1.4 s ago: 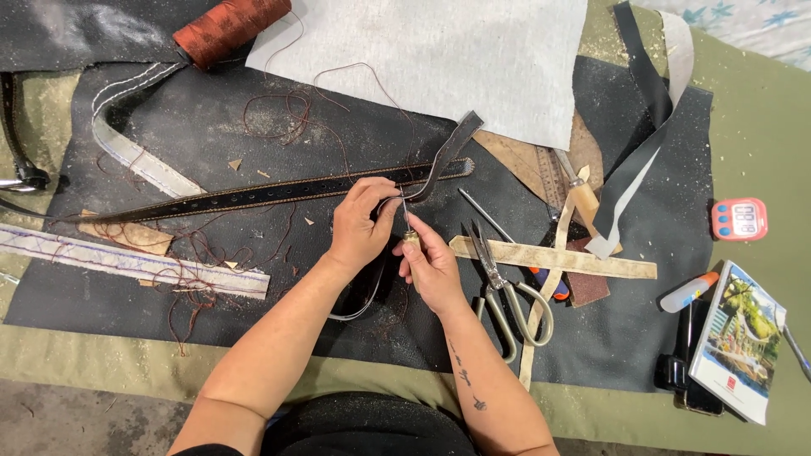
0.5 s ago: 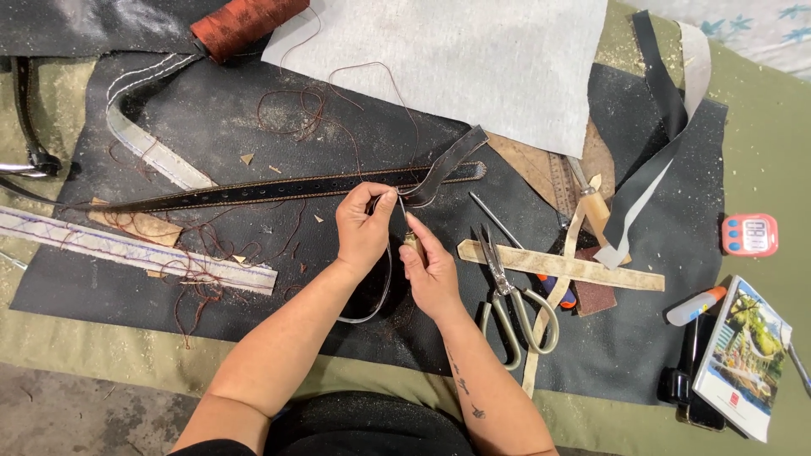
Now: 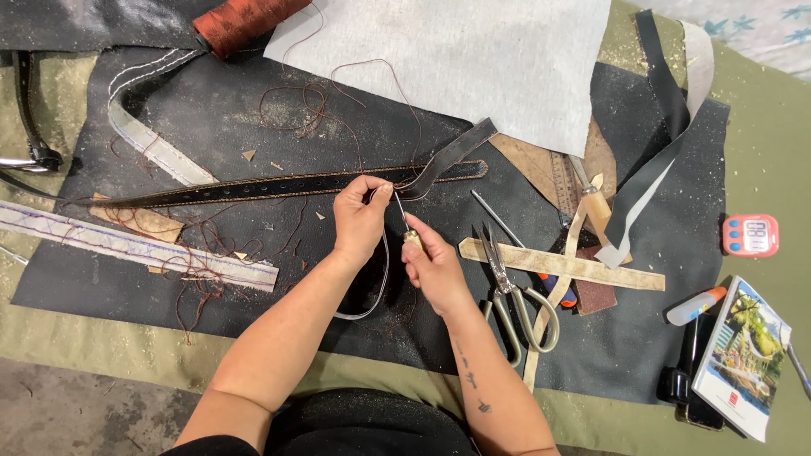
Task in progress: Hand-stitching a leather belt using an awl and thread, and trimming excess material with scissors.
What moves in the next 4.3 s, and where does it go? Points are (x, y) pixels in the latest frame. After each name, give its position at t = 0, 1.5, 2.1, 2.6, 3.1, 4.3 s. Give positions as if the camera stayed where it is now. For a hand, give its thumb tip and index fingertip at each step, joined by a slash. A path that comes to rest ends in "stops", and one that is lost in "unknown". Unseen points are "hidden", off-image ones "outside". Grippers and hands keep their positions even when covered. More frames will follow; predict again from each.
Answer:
wooden-handled awl: (411, 236) (462, 237) (461, 236) (464, 242) (474, 247) (483, 264)
dark leather strap with pale backing: (395, 196) (434, 228) (432, 229) (430, 220) (425, 216) (371, 190)
left hand: (387, 185)/(391, 185) (433, 225)/(441, 230) (428, 228)/(443, 226) (422, 213)/(431, 214) (417, 209)/(423, 210) (375, 179)/(386, 176)
right hand: (407, 245)/(407, 216) (436, 232)/(437, 235) (435, 233)/(437, 236) (434, 236)/(438, 240) (455, 244)/(447, 237) (468, 268)/(486, 235)

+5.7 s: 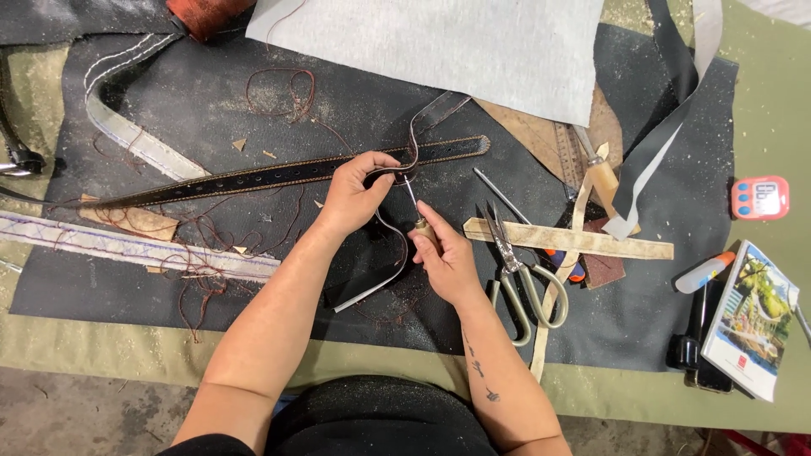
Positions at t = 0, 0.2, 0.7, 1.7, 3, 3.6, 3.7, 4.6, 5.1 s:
dark leather strap with pale backing: (383, 174) (382, 177) (382, 177) (385, 182) (385, 178) (386, 176) (386, 176) (399, 184) (405, 187)
left hand: (389, 174)/(397, 163) (392, 177)/(392, 168) (393, 174)/(402, 166) (395, 180)/(408, 172) (394, 177)/(399, 171) (391, 177)/(400, 170) (392, 176)/(400, 169) (401, 180)/(407, 181) (402, 185)/(407, 190)

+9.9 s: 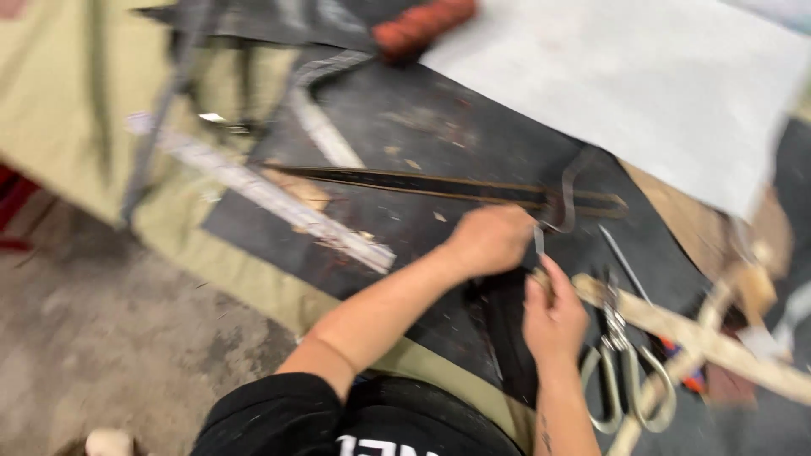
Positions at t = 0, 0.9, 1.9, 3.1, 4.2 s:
left hand: (529, 233)/(526, 236) (548, 244)/(553, 226) (537, 224)/(545, 220) (532, 212)/(536, 216) (536, 226)/(536, 227)

